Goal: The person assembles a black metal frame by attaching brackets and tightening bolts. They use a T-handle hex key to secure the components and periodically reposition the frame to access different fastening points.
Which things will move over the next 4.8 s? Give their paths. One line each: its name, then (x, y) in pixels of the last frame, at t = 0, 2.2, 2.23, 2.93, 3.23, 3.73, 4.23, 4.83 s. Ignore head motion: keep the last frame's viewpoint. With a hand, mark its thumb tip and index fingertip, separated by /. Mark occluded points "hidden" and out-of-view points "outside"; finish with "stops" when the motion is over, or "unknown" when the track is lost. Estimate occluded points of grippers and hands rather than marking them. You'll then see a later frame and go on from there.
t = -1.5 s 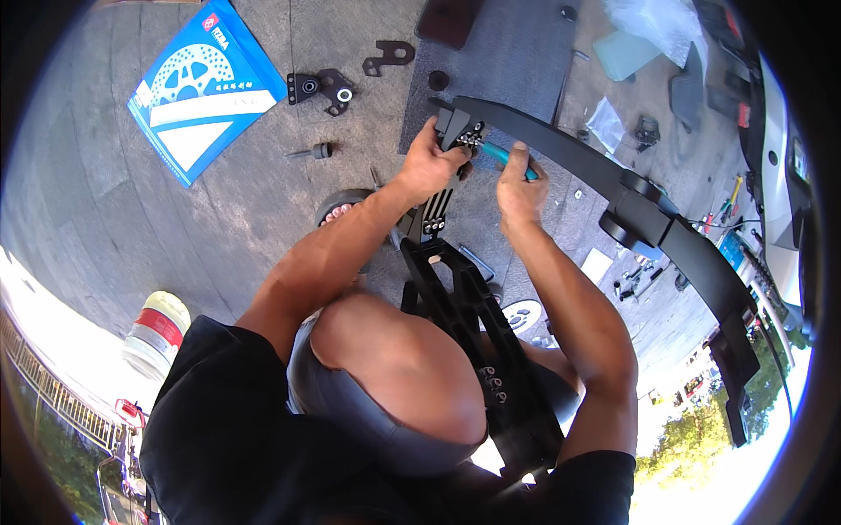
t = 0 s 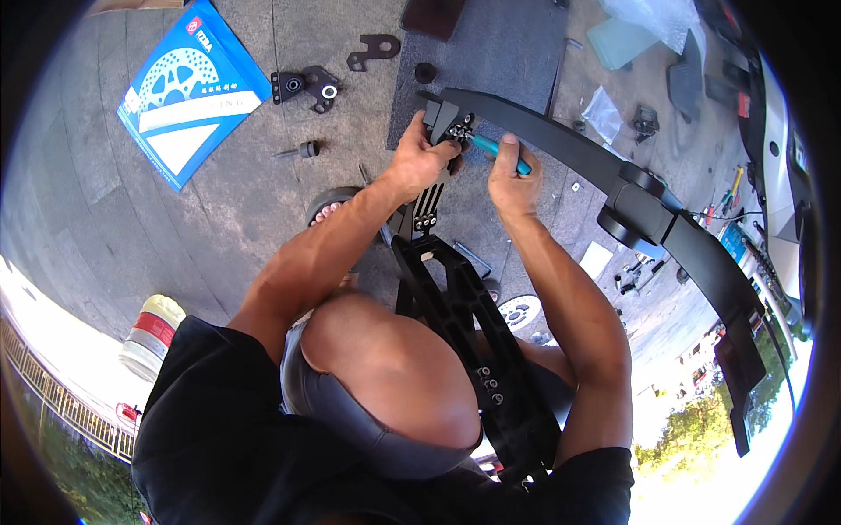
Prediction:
right hand: (505, 134)/(494, 152) (497, 164)/(512, 158) (496, 165)/(511, 160) (484, 160)/(497, 164) (515, 141)/(509, 140) (492, 166)/(501, 145) (484, 167)/(485, 161) (487, 152)/(491, 148)

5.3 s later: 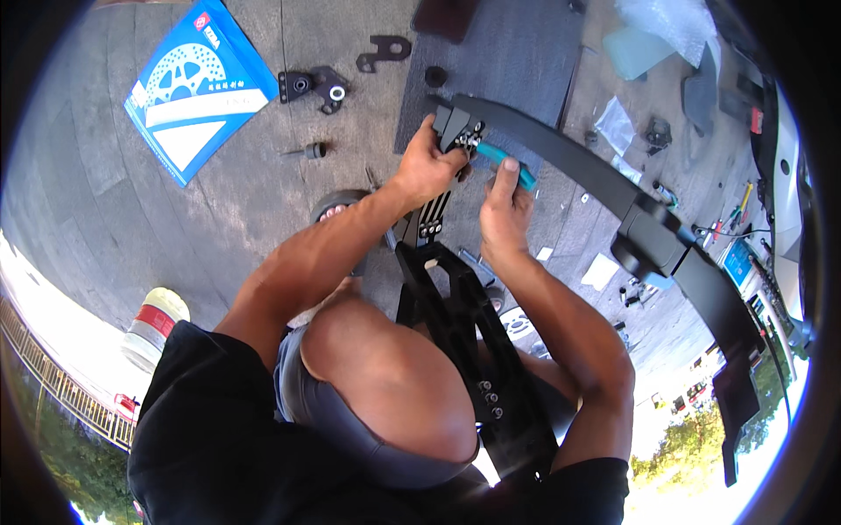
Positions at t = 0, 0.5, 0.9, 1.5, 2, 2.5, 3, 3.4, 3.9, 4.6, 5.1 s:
black metal swingarm frame: (434, 207) (433, 210) (433, 209) (433, 206) (435, 208) (436, 200) (432, 188) (435, 184) (450, 192) (457, 185) (459, 189)
teal T-handle hex key: (503, 161) (499, 166) (500, 168) (505, 165) (504, 166) (520, 174) (511, 183) (514, 184) (514, 184) (506, 173) (510, 190)
left hand: (466, 154)/(458, 128) (466, 154)/(460, 128) (466, 155)/(460, 128) (465, 149)/(457, 123) (467, 151)/(460, 125) (469, 150)/(459, 132) (457, 160)/(448, 160) (452, 181)/(457, 174) (464, 189)/(476, 175) (470, 185)/(479, 182) (475, 184)/(483, 180)
right hand: (505, 161)/(487, 162) (493, 170)/(496, 167) (490, 175)/(497, 158) (475, 152)/(494, 162) (477, 143)/(497, 166) (489, 165)/(506, 171) (508, 209)/(517, 183) (652, 284)/(638, 257) (585, 301)/(590, 280) (500, 196)/(513, 169) (507, 204)/(520, 182)

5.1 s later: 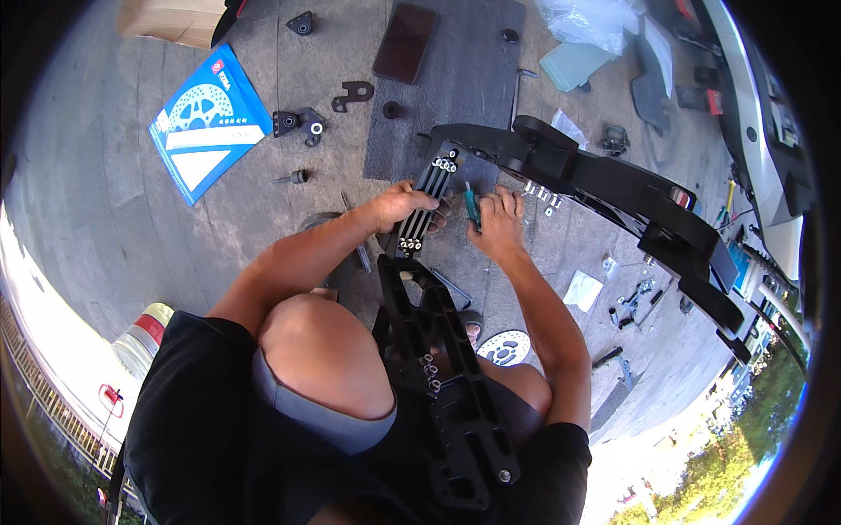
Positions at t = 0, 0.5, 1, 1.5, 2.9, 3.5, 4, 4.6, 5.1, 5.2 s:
black metal swingarm frame: (423, 210) (426, 208) (427, 210) (428, 208) (428, 210) (438, 154) (442, 211) (491, 230) (491, 250) (486, 254)
teal T-handle hex key: (473, 210) (450, 265) (438, 264) (438, 262) (471, 231) stops
left hand: (436, 203)/(445, 201) (438, 203)/(442, 201) (438, 203)/(443, 201) (438, 205)/(441, 202) (438, 208)/(453, 200) (446, 137)/(444, 117) (423, 170)/(425, 161) (450, 130)/(462, 149) (402, 234)/(380, 104) (403, 231)/(378, 101)
right hand: (474, 226)/(483, 203) (453, 277)/(455, 260) (440, 278)/(446, 260) (436, 265)/(444, 257) (567, 391)/(544, 322) (642, 342)/(635, 300) (597, 368)/(593, 322) (735, 320)/(729, 268) (746, 122)/(684, 92) (715, 87)/(661, 75)

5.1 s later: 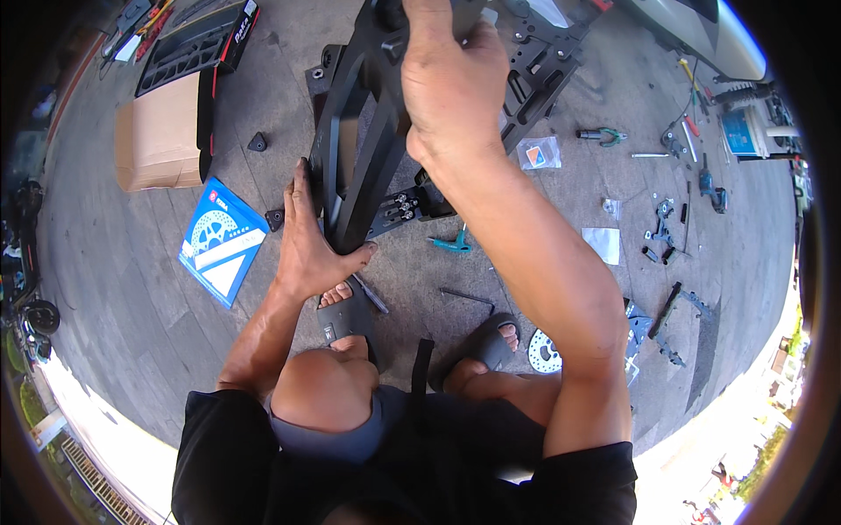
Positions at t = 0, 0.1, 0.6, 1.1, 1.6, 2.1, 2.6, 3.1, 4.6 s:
black metal swingarm frame: (392, 213) (394, 219) (388, 302) (394, 312) (394, 306) (390, 308) (391, 309) (396, 305) (385, 307)
left hand: (363, 250)/(296, 166) (362, 247)/(300, 166) (348, 282)/(338, 227) (354, 274)/(351, 231) (343, 265)/(350, 239) (339, 248)/(345, 238) (345, 255)/(344, 234) (355, 163)/(371, 173) (350, 166)/(366, 166)
right hand: outside/(411, 13) (356, 5)/(381, 25) (339, 111)/(354, 110) (367, 136)/(380, 138) (365, 134)/(379, 135) (373, 173)/(374, 175) (375, 166)/(378, 176) (388, 165)/(385, 172) (375, 167)/(370, 175)

